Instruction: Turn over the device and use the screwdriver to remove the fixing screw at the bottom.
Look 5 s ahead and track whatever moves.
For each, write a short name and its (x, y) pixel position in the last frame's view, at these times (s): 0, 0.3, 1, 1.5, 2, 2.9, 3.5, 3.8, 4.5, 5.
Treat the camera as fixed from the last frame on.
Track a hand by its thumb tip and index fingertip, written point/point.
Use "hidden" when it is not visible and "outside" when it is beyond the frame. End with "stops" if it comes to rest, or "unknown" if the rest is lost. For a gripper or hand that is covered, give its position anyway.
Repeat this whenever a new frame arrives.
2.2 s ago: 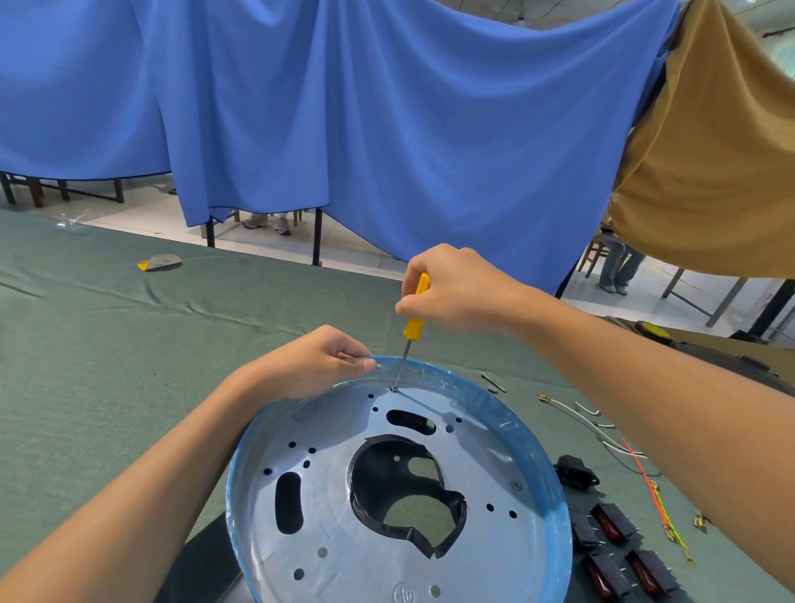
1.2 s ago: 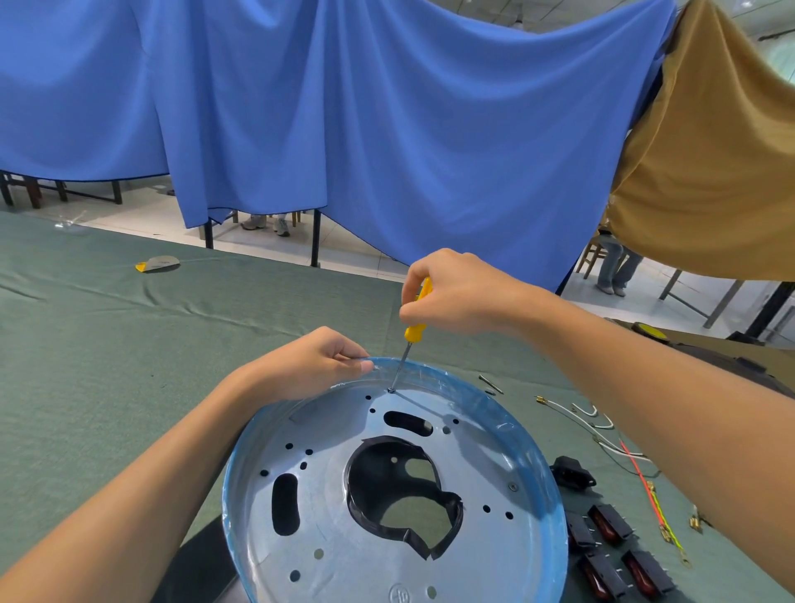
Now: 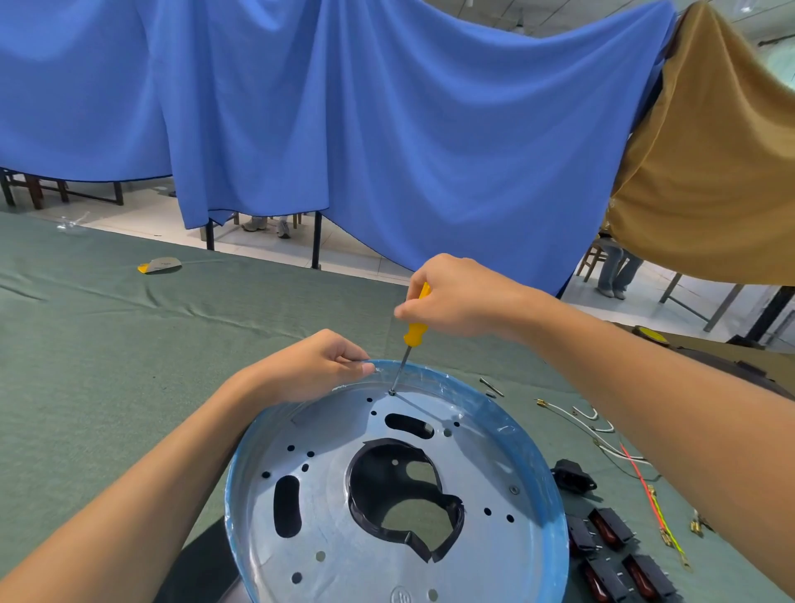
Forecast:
round blue metal device base: (397, 502) (396, 503) (398, 502) (399, 503) (401, 502) (400, 501) (402, 502) (403, 501) (401, 499) (380, 499)
yellow-handled screwdriver: (415, 334) (418, 336) (451, 306) (407, 361) (389, 366) (425, 326) (387, 367) (378, 368) (417, 332) (511, 373)
left hand: (378, 364)/(364, 387) (377, 365)/(349, 387) (376, 365)/(362, 388) (375, 365)/(351, 390) (375, 365)/(346, 390) (374, 364)/(357, 390) (375, 365)/(349, 390) (378, 365)/(343, 385) (373, 364)/(341, 385) (366, 374)/(366, 389)
right hand: (393, 308)/(418, 317) (391, 305)/(427, 313) (387, 281)/(423, 311) (382, 388)/(403, 383) (395, 380)/(406, 371) (399, 350)/(410, 357) (391, 378)/(400, 370) (380, 391)/(396, 373) (412, 360)/(415, 351) (493, 391)/(497, 389)

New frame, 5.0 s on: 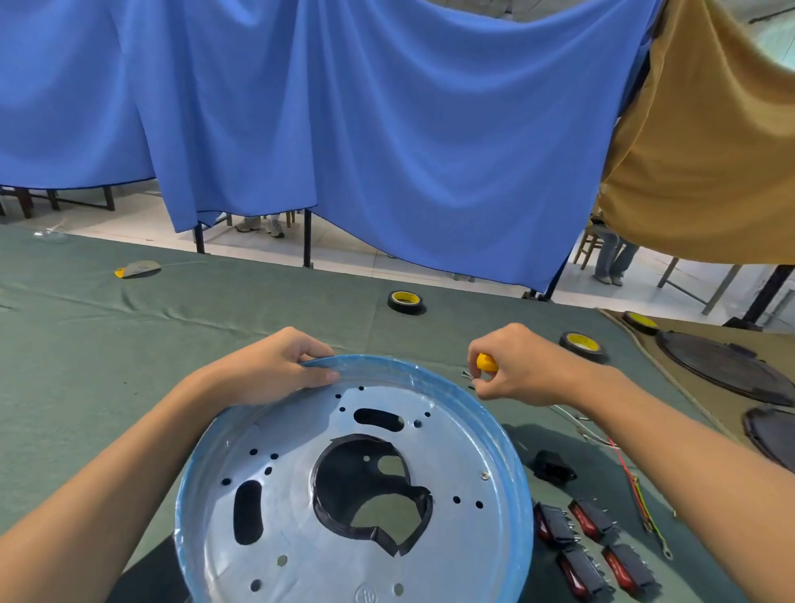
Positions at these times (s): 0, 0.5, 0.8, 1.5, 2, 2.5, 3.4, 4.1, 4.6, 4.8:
round blue metal device base: (355, 497) (348, 496) (350, 496) (355, 498) (365, 493) (360, 488) (259, 481) (211, 490) (179, 473) (171, 468)
yellow-handled screwdriver: (489, 364) (477, 367) (454, 363) (433, 297) (378, 321) (362, 349) (467, 307) (441, 356) (425, 385) (406, 390)
left hand: (340, 371)/(340, 387) (341, 371)/(336, 393) (341, 372)/(335, 392) (333, 381)/(301, 387) (335, 371)/(306, 384) (334, 362)/(299, 371) (273, 350)/(246, 375) (232, 373)/(214, 396) (172, 374)/(162, 385) (151, 370)/(143, 376)
right hand: (473, 384)/(475, 381) (474, 392)/(486, 384) (447, 384)/(465, 379) (412, 271)/(420, 284) (361, 295)/(382, 308) (336, 344)/(360, 337) (451, 287)/(422, 275) (378, 406)/(372, 415) (406, 408)/(406, 407) (372, 414)/(368, 403)

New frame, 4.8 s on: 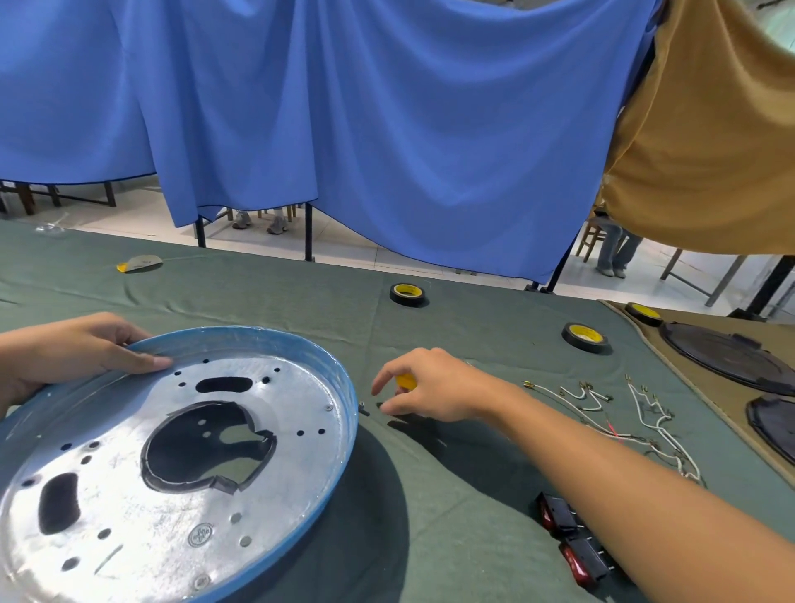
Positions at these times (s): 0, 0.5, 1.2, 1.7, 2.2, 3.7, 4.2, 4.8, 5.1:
round blue metal device base: (176, 460) (192, 455) (291, 446) (313, 445) (302, 439) (361, 441) (372, 464) (375, 510) (372, 512)
yellow-handled screwdriver: (409, 382) (400, 380) (476, 353) (458, 374) (482, 365) (470, 359) (472, 309) (449, 317) (437, 328)
left hand: (155, 363)/(147, 369) (190, 357)/(177, 370) (265, 347)/(258, 368) (277, 348)/(276, 368) (266, 348)/(262, 368) (313, 324)/(301, 336) (314, 346)/(337, 343) (360, 366)/(381, 363) (361, 368)/(385, 364)
right hand: (375, 405)/(371, 394) (377, 399)/(382, 396) (464, 362)/(456, 366) (439, 390)/(447, 389) (451, 378)/(470, 381) (453, 378)/(420, 366) (439, 290)/(425, 278) (446, 278)/(448, 278) (427, 290)/(432, 291)

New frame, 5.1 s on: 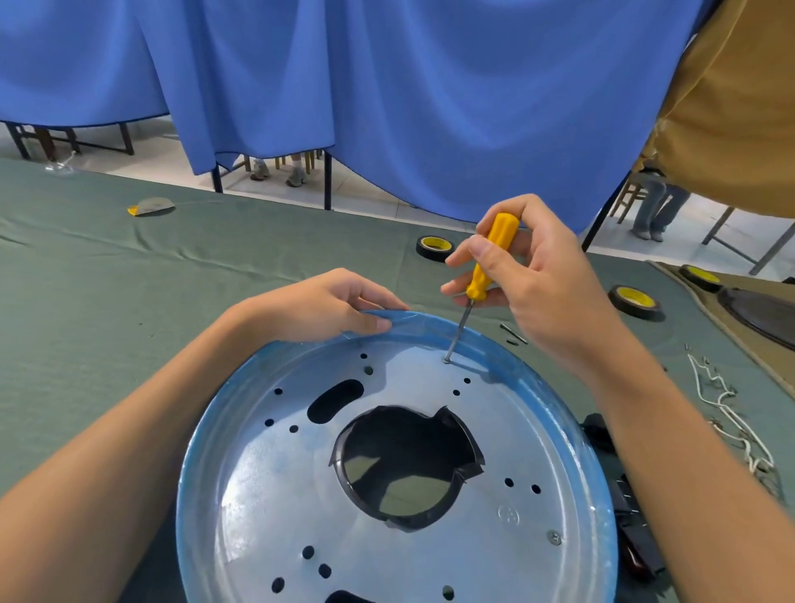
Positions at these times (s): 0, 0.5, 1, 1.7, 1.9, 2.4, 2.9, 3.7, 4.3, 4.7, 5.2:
round blue metal device base: (397, 479) (399, 477) (407, 477) (423, 477) (422, 476) (418, 474) stops
right hand: (472, 236)/(477, 238) (474, 258)/(462, 241) (471, 253)/(485, 252) (461, 265)/(480, 255) (448, 269)/(477, 239) (460, 242)/(483, 251) (462, 254)/(481, 247) (464, 258)/(487, 234) (445, 240)/(491, 260) (458, 277)/(486, 232) (464, 251)/(492, 251)

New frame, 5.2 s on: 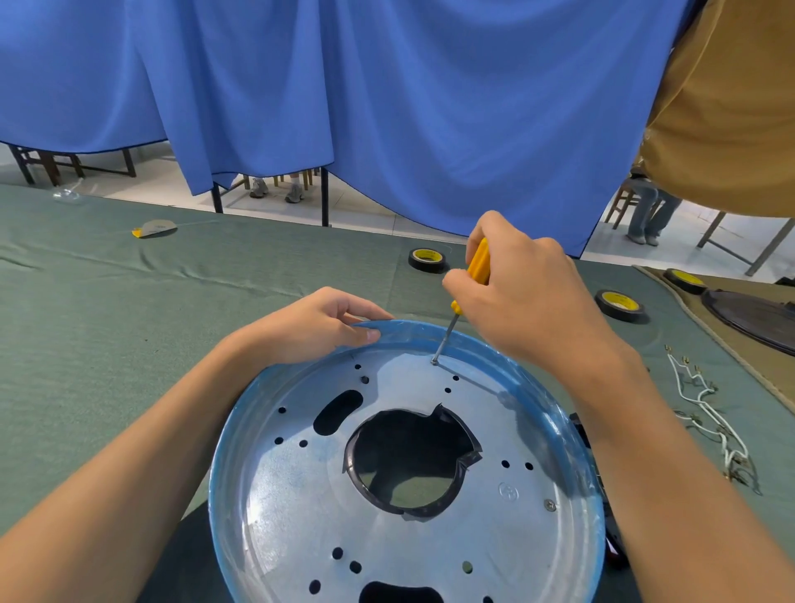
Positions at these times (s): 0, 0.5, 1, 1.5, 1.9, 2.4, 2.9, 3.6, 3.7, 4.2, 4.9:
yellow-handled screwdriver: (463, 298) (458, 302) (461, 300) (467, 292) (455, 284) (460, 289) (467, 297) (466, 298) (469, 300) (461, 297) (465, 293)
right hand: (445, 263)/(470, 262) (431, 249)/(471, 270) (434, 248)/(469, 249) (447, 262)/(486, 228) (448, 268)/(446, 208) (451, 254)/(449, 233) (445, 250)/(477, 258) (439, 254)/(483, 262) (446, 253)/(484, 262) (435, 255)/(469, 256) (431, 258)/(472, 274)

